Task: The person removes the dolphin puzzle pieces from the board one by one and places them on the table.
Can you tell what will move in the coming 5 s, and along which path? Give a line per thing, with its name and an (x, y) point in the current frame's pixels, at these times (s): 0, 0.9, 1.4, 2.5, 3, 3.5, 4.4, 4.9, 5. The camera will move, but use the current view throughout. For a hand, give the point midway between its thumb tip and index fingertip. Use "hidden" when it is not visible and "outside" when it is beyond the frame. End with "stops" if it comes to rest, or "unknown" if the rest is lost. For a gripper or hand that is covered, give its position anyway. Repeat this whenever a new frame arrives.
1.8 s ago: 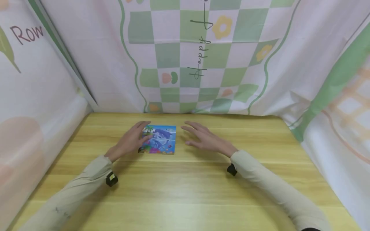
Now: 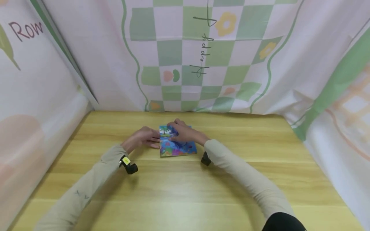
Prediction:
palm tree puzzle piece: (165, 130) (166, 130) (165, 130) (165, 129) (178, 129) (191, 128) (209, 127) stops
right hand: (175, 132) (175, 133) (174, 132) (175, 126) (187, 124) (201, 124) (219, 124) stops

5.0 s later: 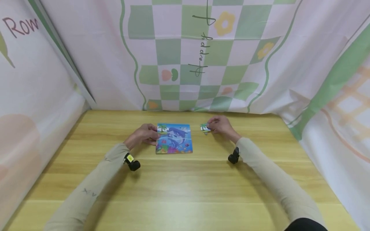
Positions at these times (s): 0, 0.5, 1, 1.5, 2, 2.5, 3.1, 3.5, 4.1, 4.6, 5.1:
right hand: (215, 125) (215, 124) (208, 121) (196, 125) (185, 127) (179, 131) (178, 130) (180, 128) (181, 126) (182, 128) (183, 124)

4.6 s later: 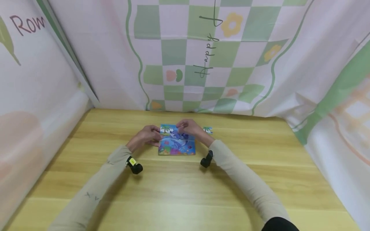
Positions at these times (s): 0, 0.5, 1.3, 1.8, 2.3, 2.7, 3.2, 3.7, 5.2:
blue and purple dolphin head puzzle piece: (176, 130) (177, 129) (190, 127) (202, 128) (213, 127) (222, 127) (225, 128) (223, 129) (221, 130)
right hand: (186, 129) (186, 125) (200, 125) (211, 125) (223, 124) (232, 124) (235, 125) (233, 127) (232, 126)

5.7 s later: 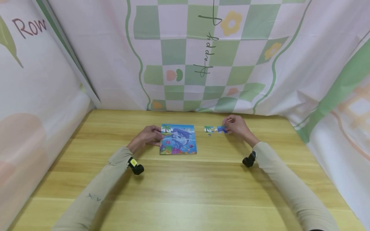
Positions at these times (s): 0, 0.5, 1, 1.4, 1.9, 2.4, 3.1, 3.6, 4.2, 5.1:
right hand: (231, 124) (221, 125) (209, 125) (200, 125) (194, 132) (193, 132) (193, 131) (193, 130) (194, 128) (196, 126)

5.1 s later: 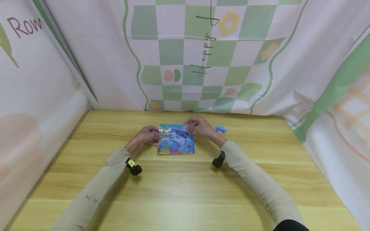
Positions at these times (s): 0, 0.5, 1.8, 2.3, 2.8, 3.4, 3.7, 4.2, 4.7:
light blue corner puzzle piece: (188, 128) (196, 130) (232, 129) (236, 129) (234, 130) stops
right hand: (194, 127) (203, 127) (243, 125) (246, 126) (243, 128) stops

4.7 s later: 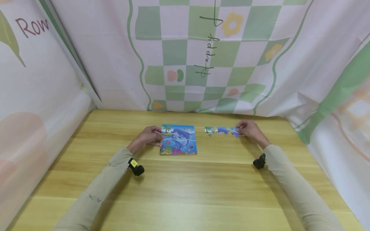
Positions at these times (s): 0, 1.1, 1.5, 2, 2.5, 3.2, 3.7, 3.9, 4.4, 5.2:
right hand: (245, 130) (237, 124) (230, 122) (216, 127) (198, 130) (174, 139) stops

